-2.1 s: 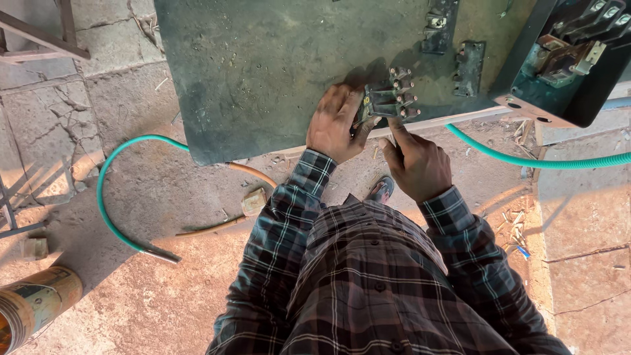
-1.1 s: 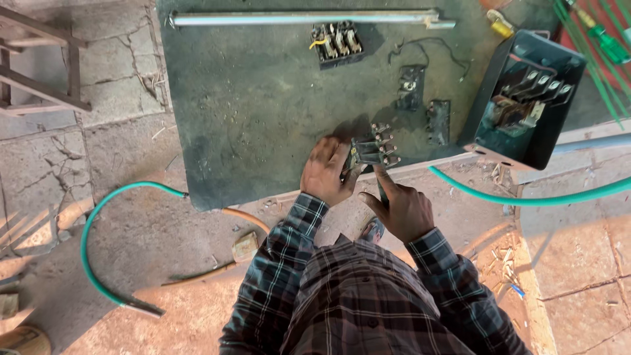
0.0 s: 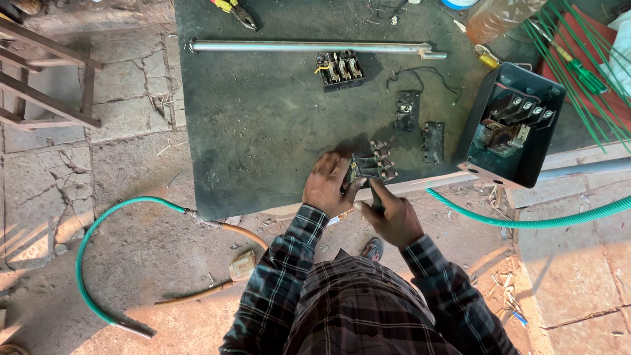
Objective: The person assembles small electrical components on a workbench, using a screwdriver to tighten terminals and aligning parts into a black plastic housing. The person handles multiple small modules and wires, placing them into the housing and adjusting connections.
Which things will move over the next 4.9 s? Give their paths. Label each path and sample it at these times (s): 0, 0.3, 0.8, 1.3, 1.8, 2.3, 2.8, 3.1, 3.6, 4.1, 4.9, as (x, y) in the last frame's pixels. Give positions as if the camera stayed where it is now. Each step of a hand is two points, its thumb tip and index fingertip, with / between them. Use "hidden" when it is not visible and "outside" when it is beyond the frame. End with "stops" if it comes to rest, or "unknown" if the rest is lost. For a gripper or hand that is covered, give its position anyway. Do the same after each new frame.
black contact block assembly with metal terminals: (372, 166) (373, 166) (372, 164) (371, 168) (368, 158) (371, 166) (379, 239) (504, 353) (485, 288) (463, 289) (491, 304)
flat dark abrasive strip: (377, 198) (377, 200) (376, 192) (376, 206) (370, 194) (405, 195) (498, 240) (559, 308) outside outside outside
left hand: (360, 183)/(347, 157) (358, 183)/(348, 156) (359, 185)/(349, 155) (359, 183)/(349, 156) (359, 177)/(346, 150) (354, 182)/(343, 155) (395, 248)/(389, 216) outside/(521, 307) (455, 247)/(473, 247) (441, 234)/(448, 243) (447, 229)/(469, 240)
right hand: (358, 207)/(370, 177) (359, 204)/(371, 174) (359, 206)/(369, 177) (357, 207)/(373, 171) (352, 202)/(364, 175) (399, 198)/(397, 175) (505, 262)/(491, 234) (560, 319)/(563, 284) outside outside outside

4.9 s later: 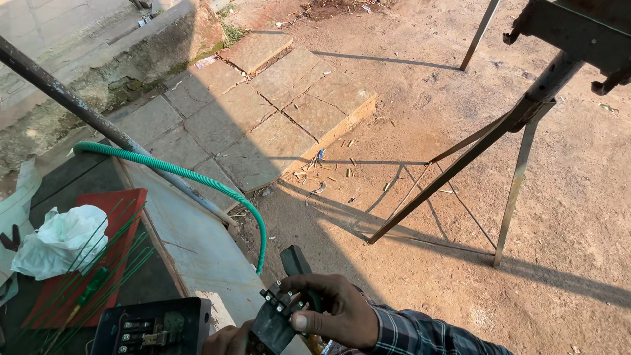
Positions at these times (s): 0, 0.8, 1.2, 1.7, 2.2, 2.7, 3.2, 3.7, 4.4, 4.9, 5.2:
black contact block assembly with metal terminals: (276, 321) (282, 323) (297, 313) (306, 311) (301, 317) (259, 313) (266, 306) (263, 309) (260, 311) (275, 309) (254, 326)
flat dark abrasive strip: (298, 269) (289, 266) (296, 256) (280, 257) (265, 218) (314, 261) (337, 275) (317, 291) (281, 319) (285, 314) (275, 333)
left hand: (251, 342)/(252, 321) (255, 327)/(255, 305) (296, 352)/(267, 304) (263, 342)/(273, 313) (270, 346)/(270, 306) (247, 348)/(235, 313) (257, 339)/(245, 306) (255, 343)/(240, 310) (252, 348)/(229, 321) outside/(251, 337) outside/(241, 351)
right hand: (300, 315)/(284, 289) (281, 324)/(270, 281) (303, 307)/(287, 265) (304, 309)/(280, 272) (294, 248)/(256, 227) (326, 279)/(317, 246) (339, 288)/(325, 267) (326, 298)/(308, 280) (304, 324)/(291, 313) (298, 326)/(287, 318) (299, 329)/(280, 317)

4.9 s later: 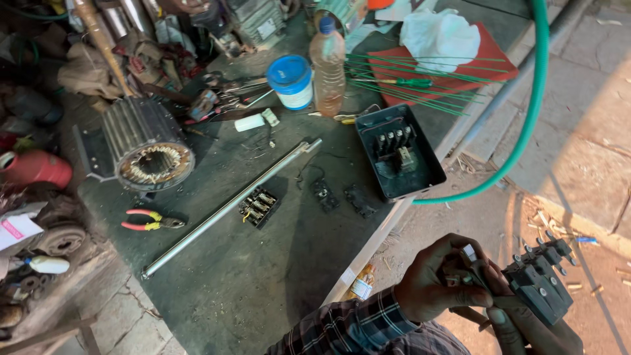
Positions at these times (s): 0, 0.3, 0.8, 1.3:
black contact block assembly with metal terminals: (527, 284) (499, 264) (482, 264) (497, 278)
flat dark abrasive strip: (495, 283) (467, 275) (477, 292) (465, 282)
left hand: (479, 294)/(477, 261) (459, 292)/(461, 254) (448, 294)/(453, 262) (451, 302)/(454, 267)
right hand: (490, 301)/(491, 286) (484, 301)/(486, 276) (465, 321)/(464, 275) (466, 281)/(475, 242)

